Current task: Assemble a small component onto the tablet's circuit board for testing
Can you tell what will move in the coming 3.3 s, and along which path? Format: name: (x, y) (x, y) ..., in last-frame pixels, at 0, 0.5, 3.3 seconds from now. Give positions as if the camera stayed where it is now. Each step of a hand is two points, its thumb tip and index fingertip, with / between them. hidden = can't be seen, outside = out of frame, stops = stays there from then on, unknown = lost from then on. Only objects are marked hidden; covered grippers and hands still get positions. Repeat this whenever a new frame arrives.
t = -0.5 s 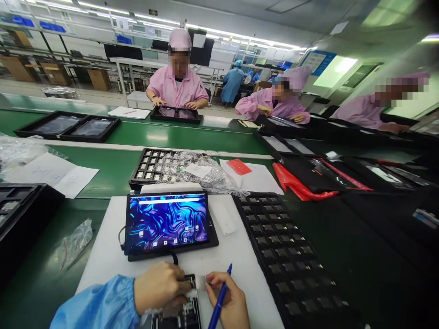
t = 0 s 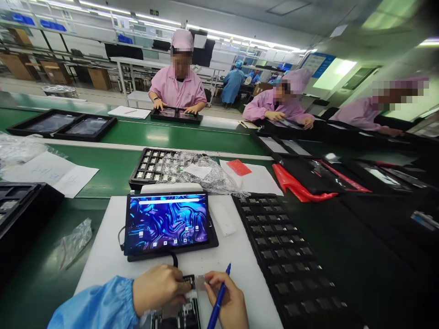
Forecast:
blue pen: (219, 298) (218, 297) (251, 256)
right hand: (206, 285)/(209, 288) (206, 284)/(208, 287) (243, 224)/(237, 231)

